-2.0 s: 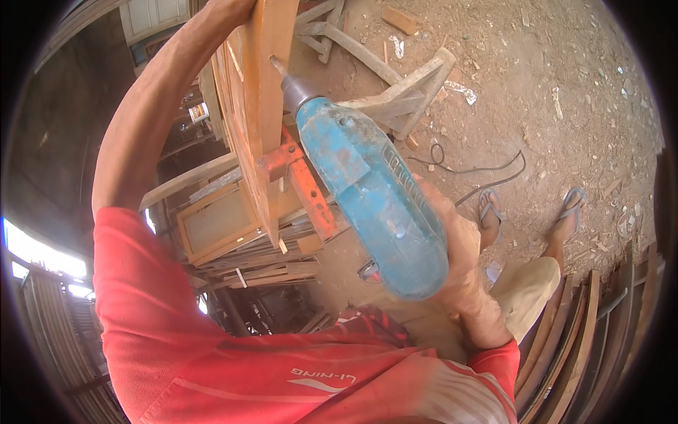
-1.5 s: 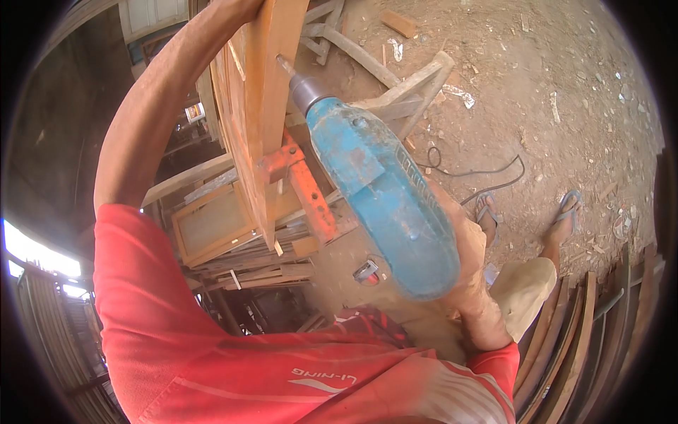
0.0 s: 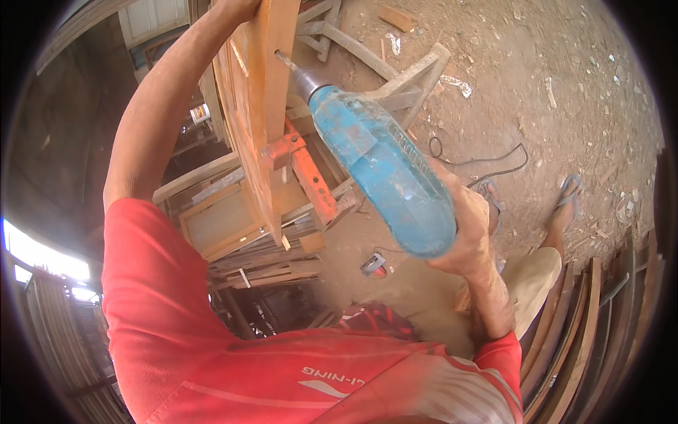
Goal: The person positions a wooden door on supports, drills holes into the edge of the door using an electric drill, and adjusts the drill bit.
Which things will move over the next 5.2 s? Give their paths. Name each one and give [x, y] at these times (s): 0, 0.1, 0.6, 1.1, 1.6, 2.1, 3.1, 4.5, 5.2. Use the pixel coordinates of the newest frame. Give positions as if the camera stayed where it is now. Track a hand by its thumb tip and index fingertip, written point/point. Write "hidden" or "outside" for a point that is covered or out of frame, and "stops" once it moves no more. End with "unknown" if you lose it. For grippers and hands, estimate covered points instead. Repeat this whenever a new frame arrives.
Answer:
blue electric drill: [376, 164] [378, 167] [375, 173] [369, 172] [360, 163] [353, 172] [348, 160] [359, 151] [361, 146]
right hand: [413, 231]/[426, 156] [413, 231]/[429, 156] [407, 235]/[428, 166] [395, 232]/[414, 166] [372, 233]/[400, 163] [356, 245]/[388, 162] [361, 224]/[390, 146] [390, 219]/[396, 145] unknown

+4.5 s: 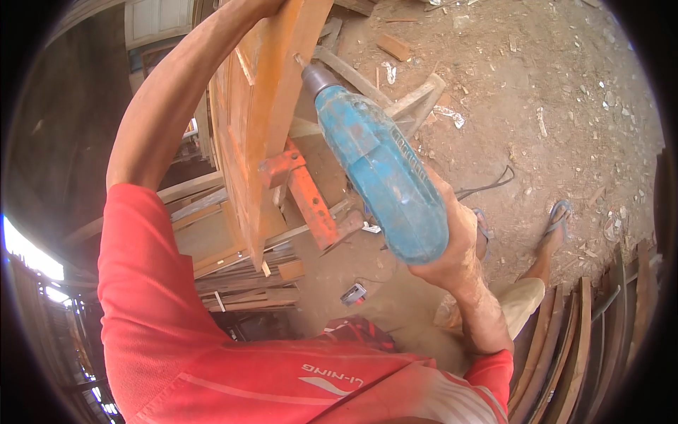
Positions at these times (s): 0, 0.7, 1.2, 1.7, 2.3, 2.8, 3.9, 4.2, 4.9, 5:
blue electric drill: [378, 167] [381, 163] [384, 160] [382, 156] [382, 147] [387, 144] [385, 142] [386, 143] [406, 135] [411, 134]

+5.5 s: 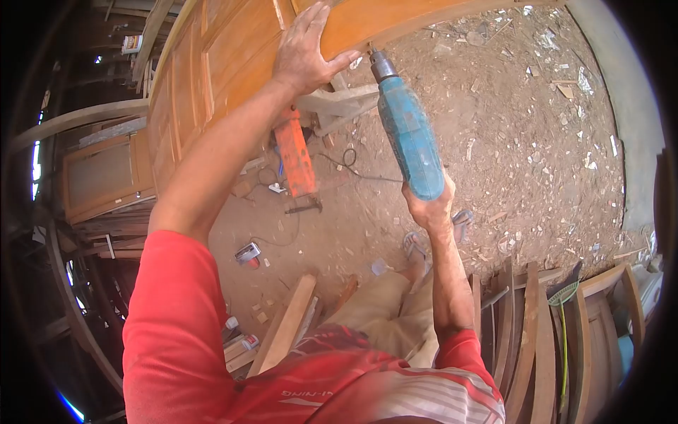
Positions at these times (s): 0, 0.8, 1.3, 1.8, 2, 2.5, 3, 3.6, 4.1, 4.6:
blue electric drill: [409, 131] [441, 199] [420, 165] [417, 134] [421, 136] [424, 143] [423, 166] [423, 164] [416, 143] [414, 137]
right hand: [406, 182]/[420, 156] [425, 235]/[431, 222] [416, 209]/[422, 196] [416, 180]/[425, 164] [416, 177]/[421, 165] [418, 186]/[424, 172] [414, 212]/[424, 194] [414, 209]/[418, 201] [411, 183]/[416, 173] [402, 182]/[409, 163]

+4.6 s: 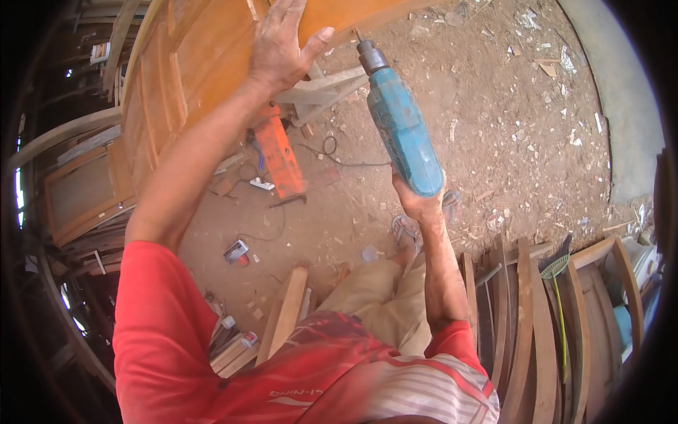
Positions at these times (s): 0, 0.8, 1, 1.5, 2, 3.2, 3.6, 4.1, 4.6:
right hand: [392, 174]/[400, 155] [394, 172]/[399, 151] [407, 164]/[417, 134] [403, 166]/[410, 146] [401, 167]/[408, 153] [402, 167]/[404, 156] [403, 168]/[407, 154] [405, 165]/[415, 136] [408, 162]/[416, 133]

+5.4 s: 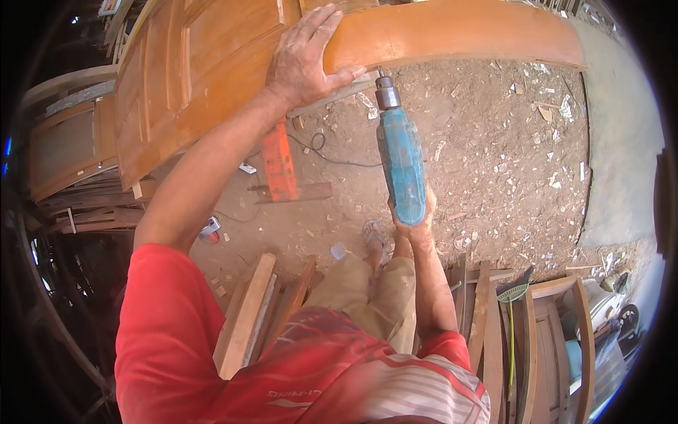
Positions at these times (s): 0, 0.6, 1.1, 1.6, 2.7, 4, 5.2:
blue electric drill: [402, 159] [394, 167] [398, 200] [405, 166] [399, 161] [395, 167] [435, 248]
right hand: [393, 194]/[406, 176] [375, 210]/[386, 192] [381, 239]/[390, 226] [392, 209]/[401, 197] [392, 197]/[407, 176] [391, 215]/[419, 178] [386, 294]/[414, 273]

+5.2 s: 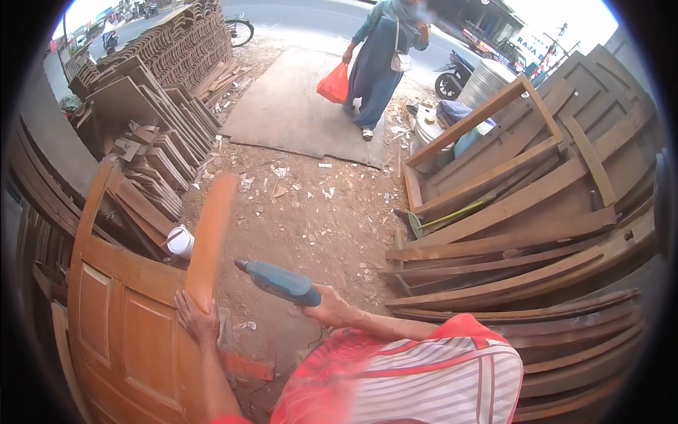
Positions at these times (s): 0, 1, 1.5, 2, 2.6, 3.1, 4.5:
blue electric drill: [281, 282] [217, 218] [167, 242] [139, 227] [136, 217] [137, 219] [209, 233]
right hand: [301, 306]/[298, 294] [241, 236]/[233, 222] [191, 250]/[191, 249] [156, 230]/[160, 231] [150, 218]/[152, 223] [150, 221]/[150, 222] [227, 247]/[229, 246]

